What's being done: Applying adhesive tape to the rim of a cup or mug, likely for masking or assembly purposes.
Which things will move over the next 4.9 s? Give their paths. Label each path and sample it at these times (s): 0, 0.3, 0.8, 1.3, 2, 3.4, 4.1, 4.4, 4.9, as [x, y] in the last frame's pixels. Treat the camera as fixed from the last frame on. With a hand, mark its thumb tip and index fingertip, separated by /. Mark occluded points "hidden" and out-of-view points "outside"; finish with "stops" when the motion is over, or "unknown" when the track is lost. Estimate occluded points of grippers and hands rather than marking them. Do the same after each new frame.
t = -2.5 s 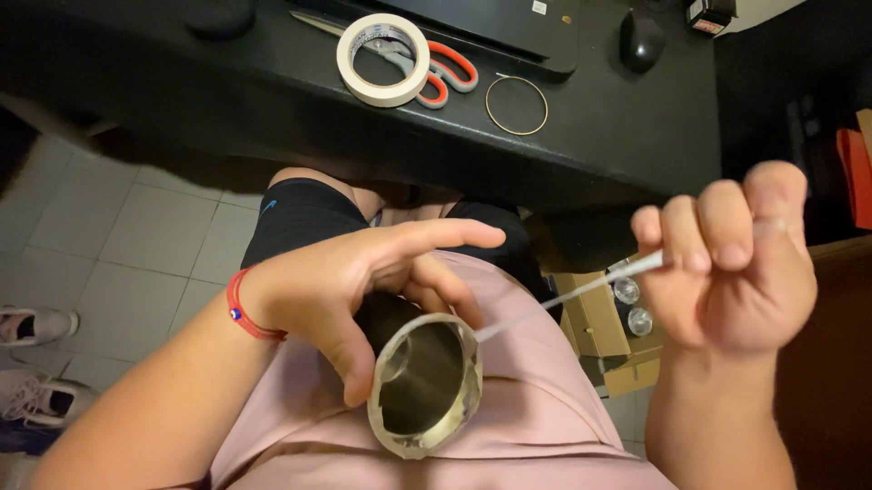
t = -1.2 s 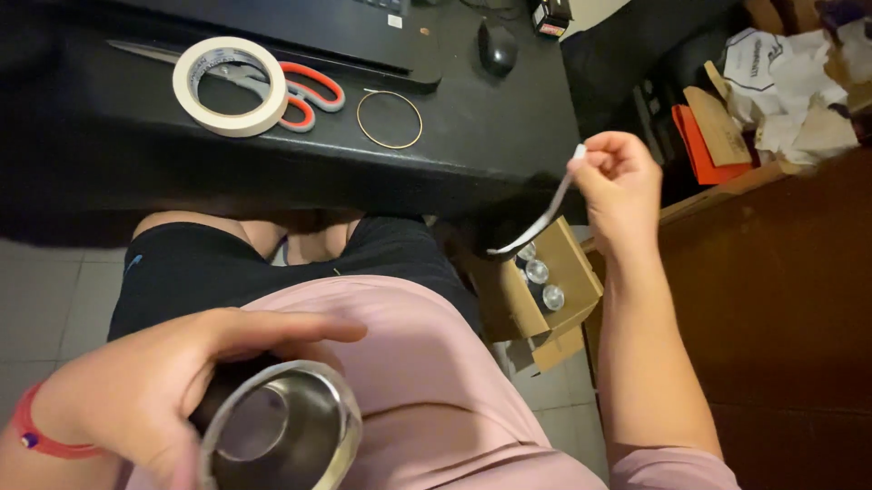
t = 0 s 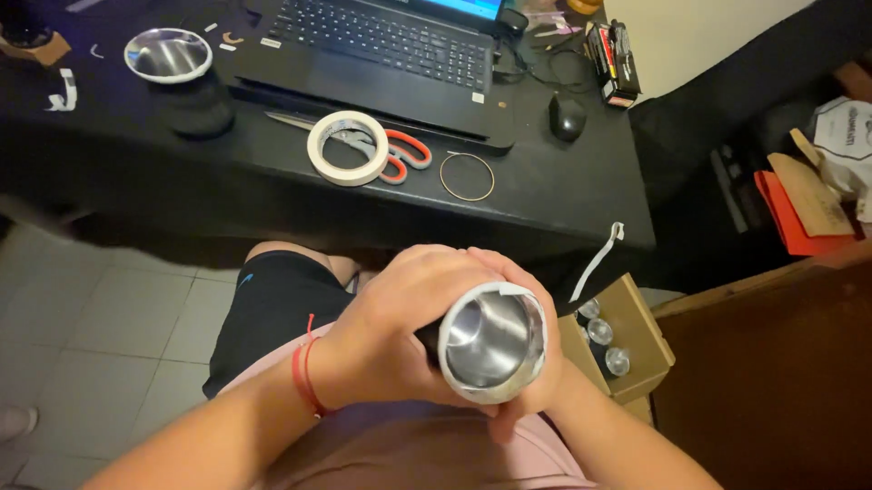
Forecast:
black steel-lined cup: [484, 342] [483, 330] [472, 303] [457, 355] [460, 326] [523, 318] [561, 356] [569, 364] [570, 357]
white tape strip: hidden hidden hidden hidden [454, 314] [412, 295] [411, 303] [414, 303] [452, 299]
left hand: [509, 389]/[510, 303] [483, 407]/[502, 276] [468, 394]/[456, 232] [426, 387]/[484, 305] [438, 316]/[434, 331] [319, 312]/[318, 314] [317, 274]/[306, 288] [309, 264]/[303, 266] [292, 244]/[304, 224]
right hand: [513, 434]/[479, 252] [448, 373]/[492, 257] [455, 330]/[500, 278] [482, 390]/[462, 259] [457, 367]/[453, 288] [561, 294]/[502, 260] [592, 315]/[521, 289] [602, 320]/[528, 290] [610, 318]/[531, 283]

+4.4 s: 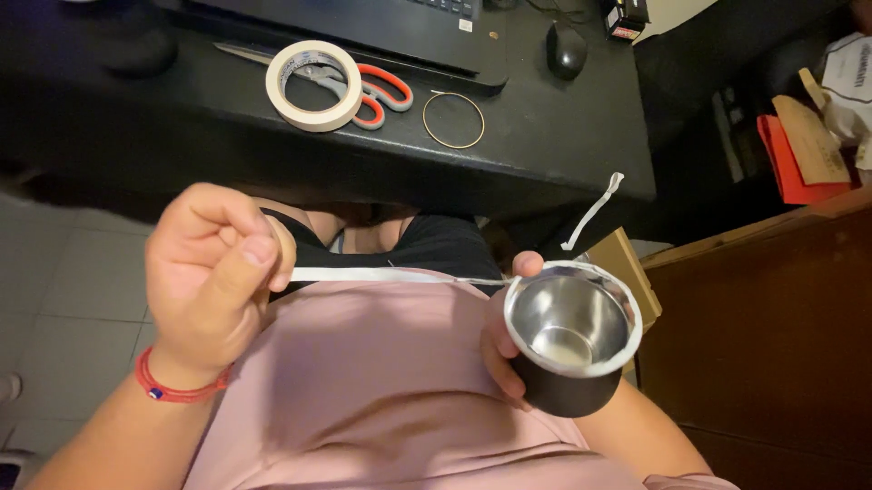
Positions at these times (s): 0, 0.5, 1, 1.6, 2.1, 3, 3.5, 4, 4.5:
black steel-lined cup: [571, 338] [570, 330] [563, 331] [522, 321] [513, 352] [498, 324] [504, 332] [507, 329] [514, 318]
white tape strip: [395, 275] [439, 268] [457, 280] [419, 294] [432, 285] [453, 271] [454, 277] [463, 270] [472, 262]
left hand: [264, 233]/[257, 236] [241, 209]/[255, 183] [438, 284]/[427, 313] [446, 290]/[445, 345] [455, 342]/[451, 336] [438, 277]/[439, 285] [445, 288]/[457, 274] [457, 275]/[466, 285] [444, 264]/[450, 288]
right hand: [608, 288]/[526, 256] [618, 287]/[530, 249] [624, 295]/[531, 253] [561, 274]/[499, 283] [557, 407]/[558, 309] [521, 398]/[523, 267] [503, 395]/[525, 267] [511, 394]/[511, 264] [549, 363]/[494, 255]

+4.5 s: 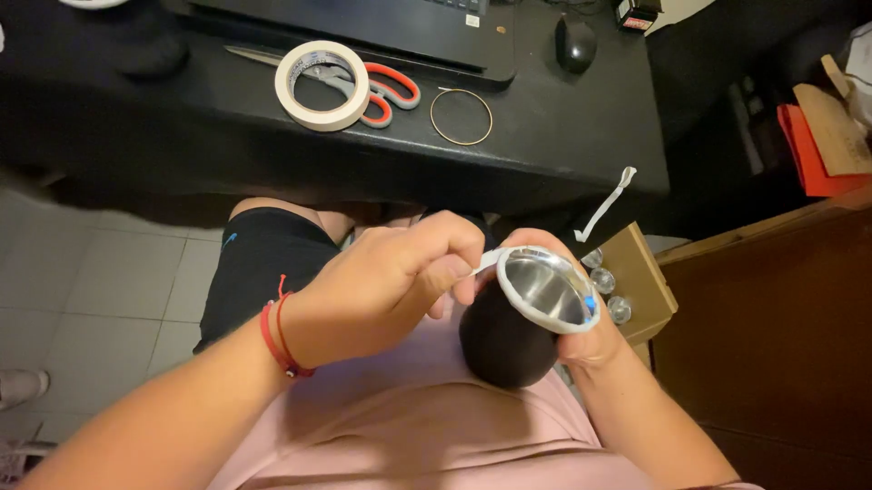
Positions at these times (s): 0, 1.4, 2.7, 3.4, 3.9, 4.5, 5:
black steel-lined cup: [525, 316] [523, 328] [498, 295] [569, 99] stops
white tape strip: [484, 261] [466, 289] [420, 257] [417, 180] [563, 243] [642, 236] [637, 227]
left hand: [456, 264]/[462, 287] [440, 282]/[451, 299] [374, 281]/[431, 277] [380, 187]/[400, 192] [513, 299]/[530, 283] [468, 319]/[487, 304] [459, 314]/[471, 302]
right hand: [560, 360]/[505, 254] [572, 352]/[485, 262] [500, 357]/[515, 213] [551, 112]/[642, 56] [574, 205]/[550, 218] [654, 186]/[641, 213] [577, 140]/[629, 91]

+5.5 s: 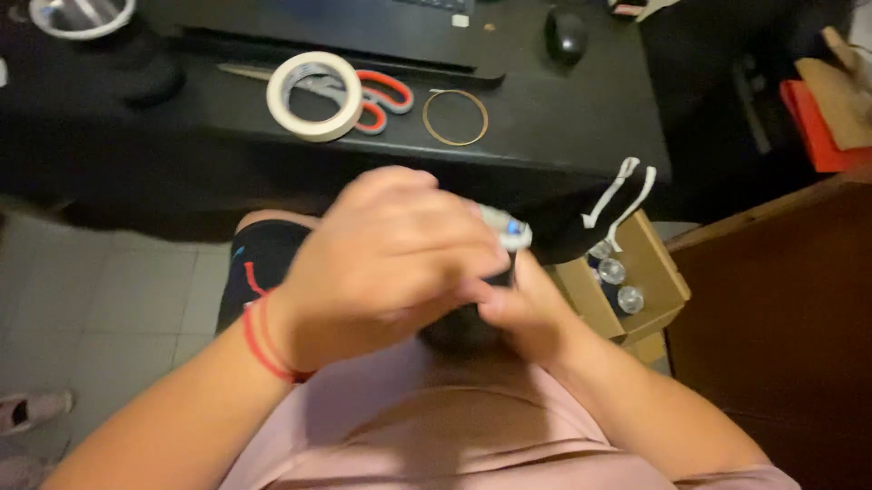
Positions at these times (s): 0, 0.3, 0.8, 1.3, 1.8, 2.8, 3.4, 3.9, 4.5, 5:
black steel-lined cup: [484, 279] [447, 335] [444, 344] [452, 352] [456, 344] [459, 344] [475, 348] [500, 226] [480, 119] [480, 120]
left hand: [481, 286]/[494, 263] [439, 319]/[455, 303] [431, 307]/[452, 285] [442, 298]/[452, 312] [429, 299]/[450, 293] [442, 296]/[455, 291] [452, 293]/[465, 294] [456, 229]/[464, 218] [387, 243]/[393, 244] [373, 240]/[380, 240]
right hand: [490, 294]/[452, 213] [460, 363]/[422, 289] [476, 296]/[467, 302] [461, 311]/[462, 299] [500, 288]/[475, 312] [512, 295]/[485, 304] [517, 293]/[494, 298] [536, 244]/[518, 187] [470, 121]/[453, 52] [460, 123]/[445, 57]

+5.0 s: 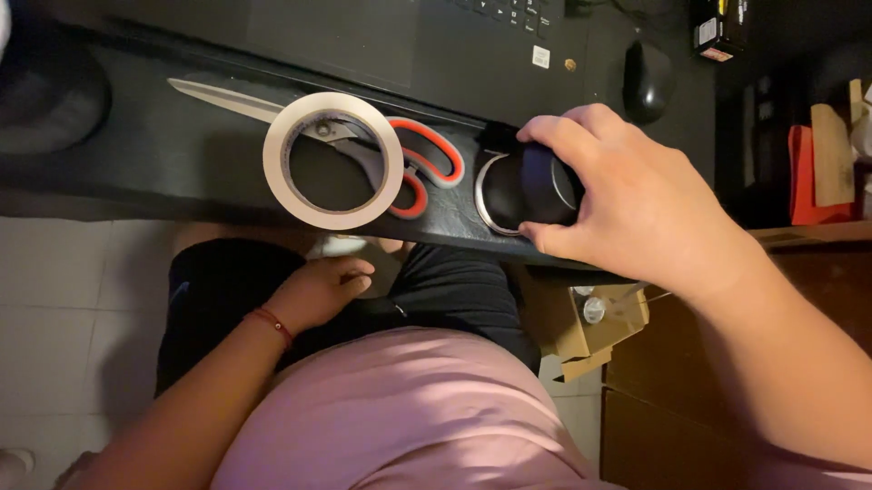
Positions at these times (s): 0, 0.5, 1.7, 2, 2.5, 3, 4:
black steel-lined cup: [533, 189] [533, 188] [533, 192] [602, 185] [588, 291] outside outside
thin gold metal ring: [512, 193] [512, 193] [512, 193] [539, 189] [576, 288] [523, 469] [460, 439]
left hand: [366, 281]/[372, 273] [366, 276]/[371, 269] [373, 263]/[377, 248] [384, 287]/[392, 282] [537, 296]/[566, 282] [471, 475]/[487, 457] outside/[459, 479]
right hand: [532, 240]/[525, 138] [534, 237]/[532, 142] [535, 239]/[536, 145] [600, 228]/[627, 142] [648, 302]/[575, 243] [575, 419]/[520, 352] [522, 443]/[495, 425]

